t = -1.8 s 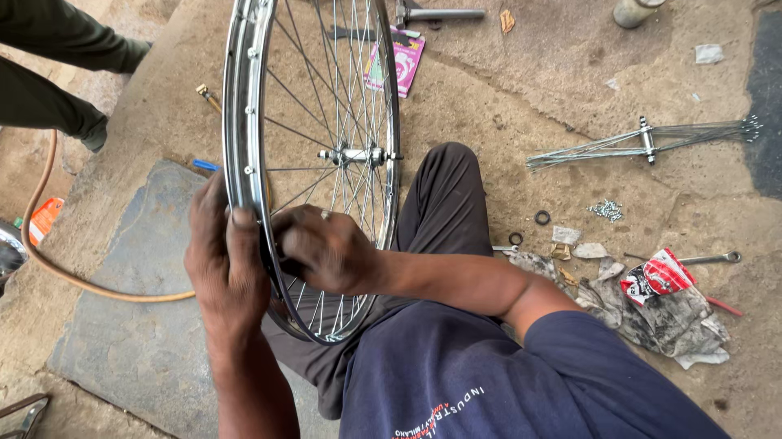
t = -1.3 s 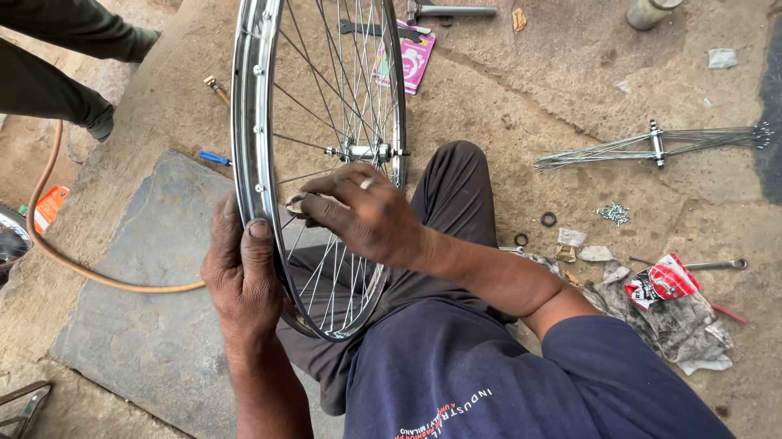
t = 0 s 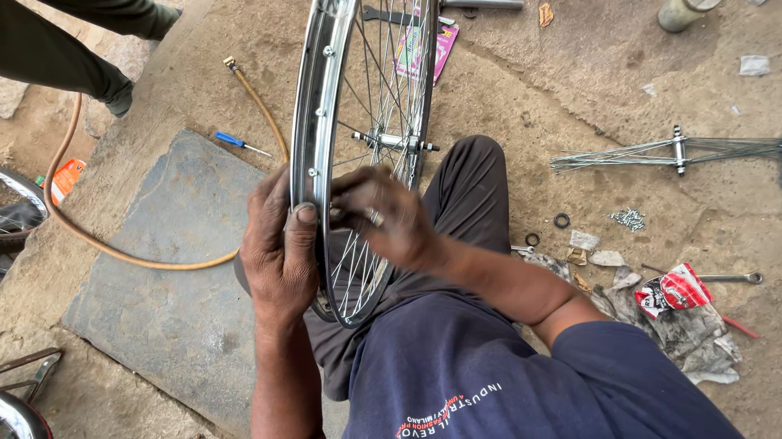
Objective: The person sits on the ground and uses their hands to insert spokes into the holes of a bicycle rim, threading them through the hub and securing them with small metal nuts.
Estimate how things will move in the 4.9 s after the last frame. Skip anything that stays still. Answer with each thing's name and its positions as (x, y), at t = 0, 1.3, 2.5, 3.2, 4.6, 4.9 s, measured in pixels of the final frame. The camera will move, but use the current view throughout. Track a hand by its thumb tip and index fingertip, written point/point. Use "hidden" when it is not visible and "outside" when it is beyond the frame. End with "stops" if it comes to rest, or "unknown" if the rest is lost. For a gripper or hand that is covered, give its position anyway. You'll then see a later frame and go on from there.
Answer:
silver spoked bicycle wheel: (364, 140) (331, 145) (329, 149) (350, 148) (359, 139) (363, 132)
left hand: (309, 206)/(294, 167) (315, 218)/(300, 177) (315, 214)/(299, 173) (321, 218)/(304, 182) (300, 189)/(285, 153) (298, 193)/(283, 159)
right hand: (336, 222)/(333, 203) (340, 200)/(327, 182) (340, 230)/(335, 229) (353, 198)/(336, 188) (339, 225)/(321, 211) (330, 237)/(335, 230)

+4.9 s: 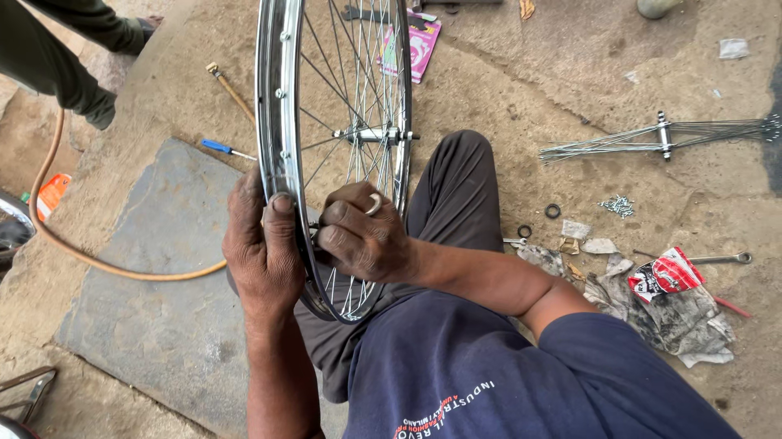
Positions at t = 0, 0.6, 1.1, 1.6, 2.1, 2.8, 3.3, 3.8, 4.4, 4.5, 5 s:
silver spoked bicycle wheel: (342, 134) (345, 130) (353, 119) (342, 122) (333, 144) (317, 143) (303, 149) (311, 147) stops
small metal spoke key: (315, 227) (306, 206) (299, 203) (293, 200) hidden hidden hidden hidden hidden hidden hidden
left hand: (281, 198)/(264, 165) (280, 208)/(270, 175) (281, 206)/(275, 175) (268, 215)/(258, 181) (280, 221)/(259, 184) (269, 207)/(251, 171) (265, 212)/(250, 172) (287, 224)/(266, 188) (292, 232)/(275, 193) (291, 231)/(274, 194) (285, 233)/(265, 197)
right hand: (317, 240)/(321, 233) (310, 211)/(298, 189) (294, 219)/(294, 178) (306, 244)/(296, 207) (318, 225)/(288, 202) (318, 216)/(297, 210) (308, 249)/(312, 240) (319, 193)/(300, 193) (302, 222)/(293, 209) (311, 239)/(298, 206) (314, 242)/(301, 220)

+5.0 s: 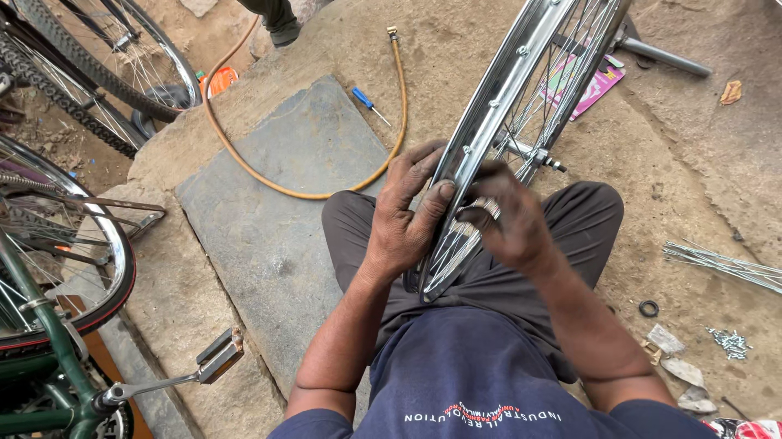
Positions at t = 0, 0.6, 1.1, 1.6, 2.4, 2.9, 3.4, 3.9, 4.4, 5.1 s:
silver spoked bicycle wheel: (523, 128) (523, 131) (530, 131) (531, 134) (536, 137) (530, 136) (526, 135) (530, 140) (524, 134) (531, 127)
small metal spoke key: hidden hidden (468, 196) (468, 196) (491, 184) hidden hidden hidden hidden hidden
left hand: (452, 189)/(448, 150) (454, 187)/(449, 149) (448, 182)/(447, 143) (467, 153)/(465, 114) (466, 182)/(465, 141) (453, 196)/(454, 156) (467, 166)/(464, 126) (464, 177)/(462, 136) (459, 196)/(455, 156) (457, 201)/(452, 165)
right hand: (460, 210)/(465, 185) (455, 220)/(464, 194) (460, 212)/(450, 174) (462, 202)/(467, 188) (482, 187)/(492, 173) (454, 204)/(463, 181) (464, 203)/(458, 175) (458, 211)/(477, 204) (479, 193)/(467, 181) (451, 219)/(455, 189)

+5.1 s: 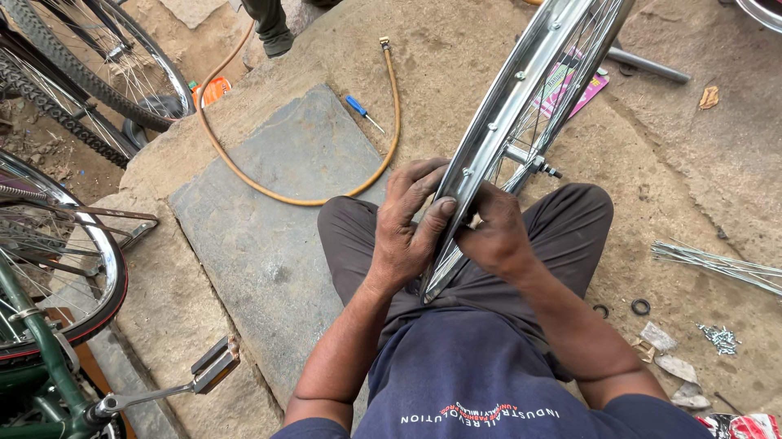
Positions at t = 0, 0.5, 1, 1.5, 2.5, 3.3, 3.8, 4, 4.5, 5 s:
silver spoked bicycle wheel: (523, 132) (522, 134) (530, 133) (519, 135) (512, 137) (513, 139) (512, 141) (516, 138) (506, 137) (514, 138)
left hand: (453, 204)/(447, 168) (449, 174)/(446, 132) (455, 179)/(457, 142) (451, 189)/(447, 149) (441, 191)/(437, 153) (454, 185)/(448, 144) (444, 187)/(441, 152) (451, 190)/(445, 154) (449, 165)/(445, 124) (460, 179)/(458, 137)
right hand: (446, 222)/(450, 193) (438, 224)/(448, 179) (443, 230)/(446, 207) (468, 195)/(464, 178) (451, 220)/(431, 178) (474, 189)/(478, 177) (451, 224)/(452, 202) (452, 205)/(461, 176) (448, 209)/(446, 172) (474, 189)/(477, 171)

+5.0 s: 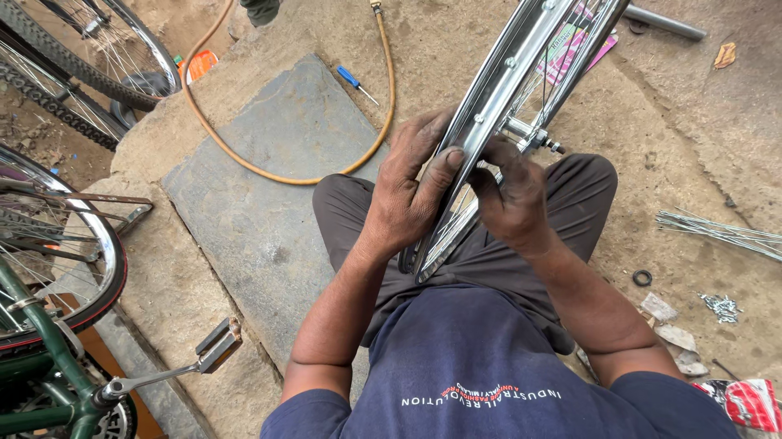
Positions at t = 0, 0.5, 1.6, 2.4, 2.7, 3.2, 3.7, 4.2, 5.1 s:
silver spoked bicycle wheel: (516, 110) (519, 111) (516, 115) (522, 114) (526, 109) (521, 110) (508, 110) (502, 116) (489, 113)
left hand: (458, 157)/(455, 111) (453, 165)/(451, 121) (458, 151)/(458, 105) (444, 141)/(446, 104) (454, 144)/(453, 106) (446, 149)/(445, 113) (452, 161)/(448, 120) (460, 133)/(456, 86) (448, 147)/(445, 100)
right hand: (473, 166)/(476, 147) (451, 176)/(462, 152) (476, 179)/(483, 174) (434, 194)/(447, 187) (451, 194)/(446, 170) (456, 183)/(472, 173) (470, 157)/(460, 133) (456, 164)/(458, 154) (458, 171)/(449, 153)

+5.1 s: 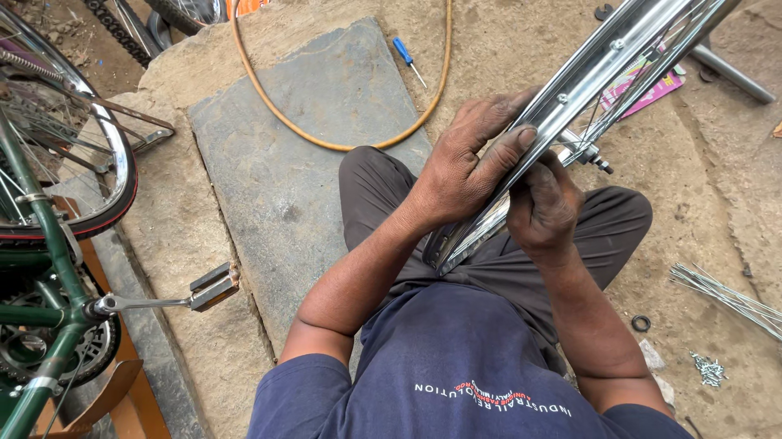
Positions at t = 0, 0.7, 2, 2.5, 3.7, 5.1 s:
silver spoked bicycle wheel: (574, 116) (582, 116) (587, 118) (595, 121) (602, 120) (589, 118)
left hand: (526, 141)/(532, 92) (519, 143)/(523, 97) (527, 128)/(531, 80) (525, 135)/(529, 89) (514, 156)/(520, 118) (506, 147)/(511, 107)
right hand: (519, 169)/(519, 149) (488, 175)/(506, 182) (505, 176)/(507, 154) (503, 180)/(525, 175) (491, 163)/(511, 145) (506, 175)/(523, 145)

